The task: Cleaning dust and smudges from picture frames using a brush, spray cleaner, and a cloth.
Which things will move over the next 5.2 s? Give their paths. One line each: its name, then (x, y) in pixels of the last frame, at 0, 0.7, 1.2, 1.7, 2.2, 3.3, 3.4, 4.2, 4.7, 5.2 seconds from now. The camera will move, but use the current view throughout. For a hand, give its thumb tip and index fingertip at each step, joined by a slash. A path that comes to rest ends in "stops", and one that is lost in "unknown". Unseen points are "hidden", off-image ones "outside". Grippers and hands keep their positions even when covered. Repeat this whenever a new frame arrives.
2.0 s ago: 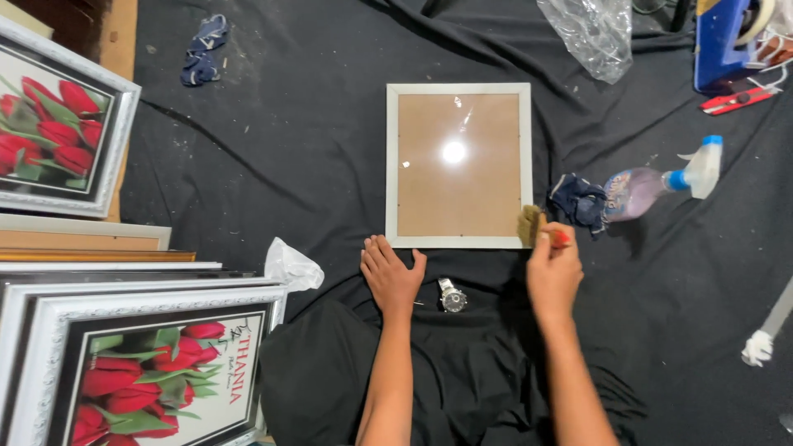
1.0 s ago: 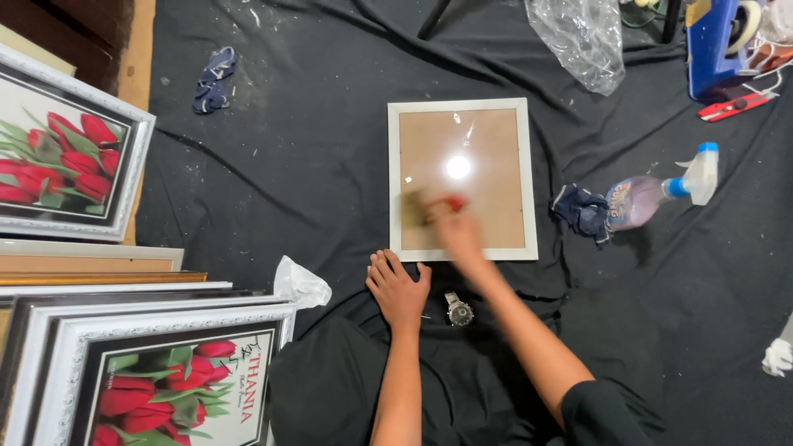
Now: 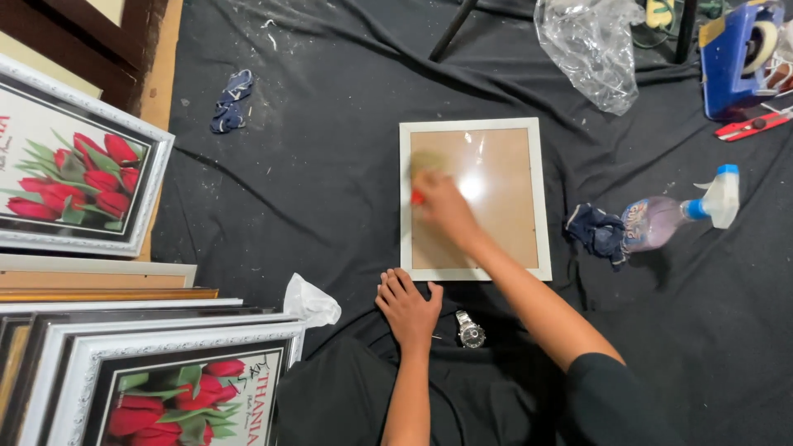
paintbrush with red-tipped yellow handle: (424, 177) (400, 136) (541, 123) (508, 145) (462, 204) (458, 284) (524, 283) (550, 302) (519, 211) (509, 277)
right hand: (426, 207)/(414, 191) (400, 162)/(388, 149) (542, 131)/(538, 126) (511, 141)/(514, 146) (462, 202)/(460, 206) (459, 275)/(455, 274) (522, 268)/(516, 276) (548, 295)/(546, 291) (539, 192)/(530, 182) (536, 281)/(517, 272)

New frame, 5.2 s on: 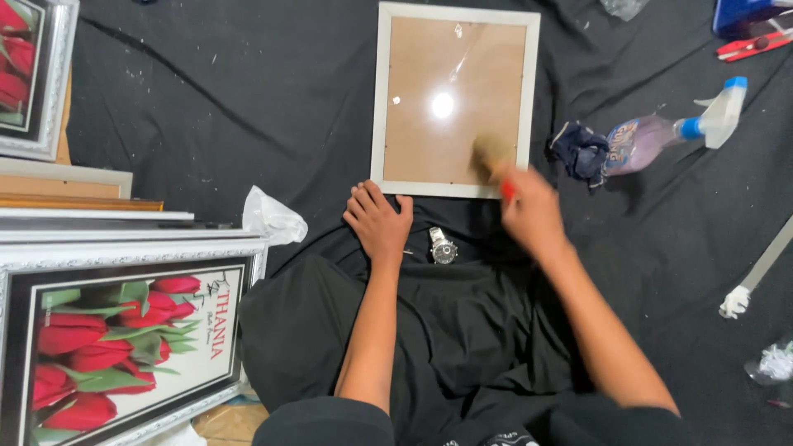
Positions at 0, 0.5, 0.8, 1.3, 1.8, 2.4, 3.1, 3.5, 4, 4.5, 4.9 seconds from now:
paintbrush with red-tipped yellow handle: (498, 170) (456, 154) (464, 41) (377, 34) (469, 154) (583, 179) (651, 210) stops
spray bottle with blue and white nozzle: (665, 134) (665, 134) (665, 134) (665, 134) (665, 134) (665, 134) (684, 136) (647, 169) (576, 178) (556, 182) (623, 168)
right hand: (514, 191)/(496, 181) (461, 153)/(456, 154) (447, 72)/(452, 53) (389, 71)/(375, 56) (470, 161)/(466, 169) (559, 184)/(568, 187) (681, 106)/(720, 111) (612, 124)/(604, 139) (542, 135)/(535, 145) (516, 155)/(521, 178) (577, 132)/(574, 138)

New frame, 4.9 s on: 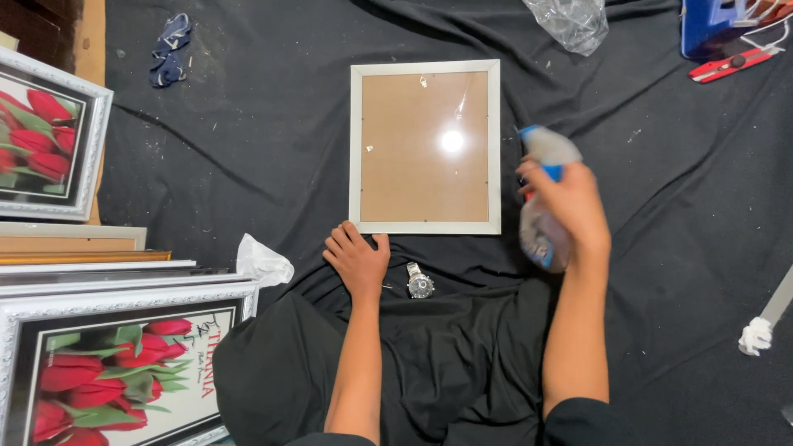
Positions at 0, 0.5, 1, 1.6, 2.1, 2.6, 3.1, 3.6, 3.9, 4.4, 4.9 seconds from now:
spray bottle with blue and white nozzle: (548, 202) (632, 169) (636, 178) stops
dark blue cloth: (548, 184) (548, 184) (548, 184) (452, 190) (426, 193) (426, 193) (430, 163) (429, 175) (444, 189) (433, 211) (471, 193)
left hand: (373, 235)/(348, 224) (375, 232)/(349, 223) (374, 232)/(347, 225) (373, 235)/(349, 224) (372, 236)/(349, 226) (374, 230)/(353, 219) (423, 165)/(418, 146) (417, 180)/(415, 167) (467, 210)/(456, 195) (410, 219)/(399, 192) (360, 208)/(350, 185)
right hand: (518, 168)/(522, 173) (636, 149)/(671, 138) (572, 202)/(569, 205) (480, 185)/(486, 148) (479, 220)/(504, 201) (484, 219)/(510, 204) (493, 222)/(515, 207) (497, 226)/(519, 210) (501, 223)/(518, 208) (501, 222)/(520, 208) (467, 219)/(460, 201)

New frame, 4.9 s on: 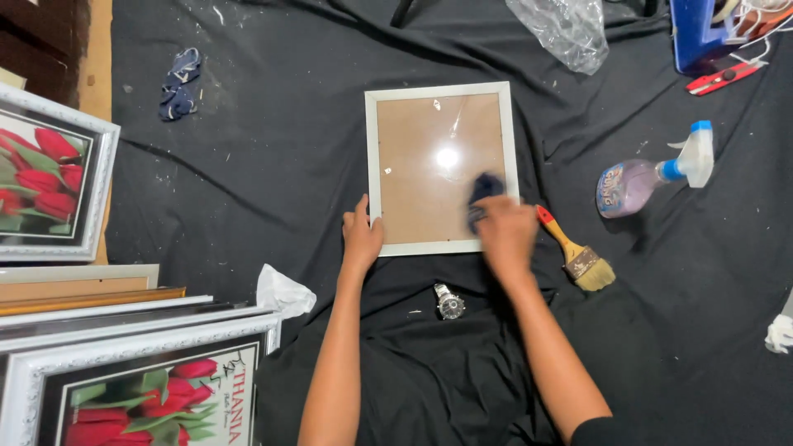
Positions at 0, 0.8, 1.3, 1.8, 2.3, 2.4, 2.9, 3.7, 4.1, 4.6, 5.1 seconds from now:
dark blue cloth: (484, 198) (454, 169) (510, 150) (466, 122) (362, 129) (355, 155) (359, 109) (378, 254) (453, 219) (496, 146) (503, 93)
left hand: (377, 221)/(364, 199) (373, 218)/(367, 195) (373, 213)/(367, 200) (376, 214)/(368, 192) (374, 211)/(367, 190) (372, 214)/(366, 192) (372, 215)/(369, 190) (359, 210)/(369, 196) (373, 214)/(367, 197) (364, 206)/(369, 193) (376, 216)/(368, 193)
right hand: (483, 224)/(476, 206) (464, 181)/(465, 162) (502, 161)/(507, 151) (461, 140)/(455, 133) (389, 154)/(366, 146) (381, 149)/(361, 143) (377, 127)/(369, 123) (386, 269)/(365, 265) (460, 258)/(441, 236) (486, 173)/(474, 158) (507, 114)/(509, 102)

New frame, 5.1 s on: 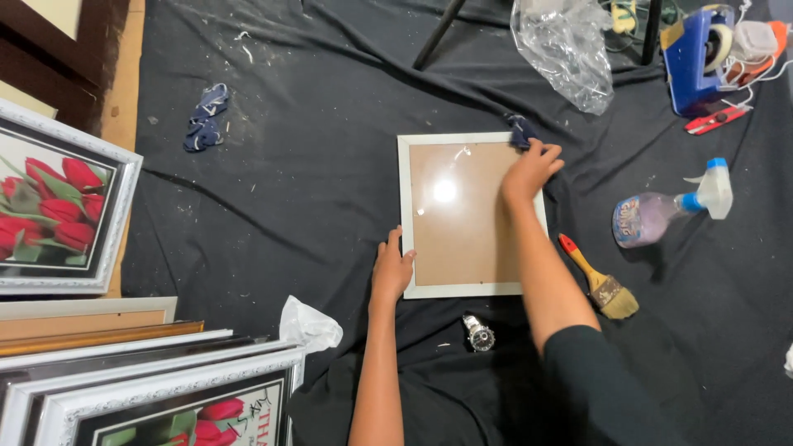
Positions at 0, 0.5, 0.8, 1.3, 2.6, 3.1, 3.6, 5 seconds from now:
dark blue cloth: (522, 133) (521, 119) (409, 123) (455, 281) (470, 267) (500, 251) (514, 182) (439, 248)
right hand: (525, 151)/(528, 140) (533, 135)/(529, 126) (415, 144)/(403, 133) (484, 290)/(466, 287) (487, 267)/(472, 257) (525, 258)/(510, 237) (534, 185)/(521, 178) (458, 276)/(441, 265)

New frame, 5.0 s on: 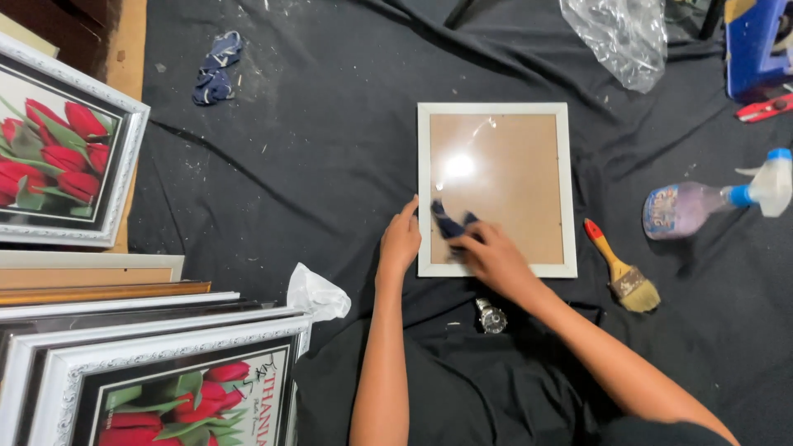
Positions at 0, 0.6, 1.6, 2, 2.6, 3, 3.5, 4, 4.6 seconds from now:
dark blue cloth: (452, 227) (437, 250) (512, 180) (520, 148) (486, 127) (428, 115) (546, 100) (506, 104) (539, 200)
left hand: (412, 219)/(414, 200) (422, 226)/(417, 204) stops
right hand: (469, 256)/(453, 244) (452, 282)/(435, 271) (510, 213)/(499, 192) (542, 170)/(528, 150) (509, 144)/(497, 130) (439, 138)/(423, 124) (555, 116)/(551, 108) (524, 131)/(506, 113) (562, 221)/(543, 204)

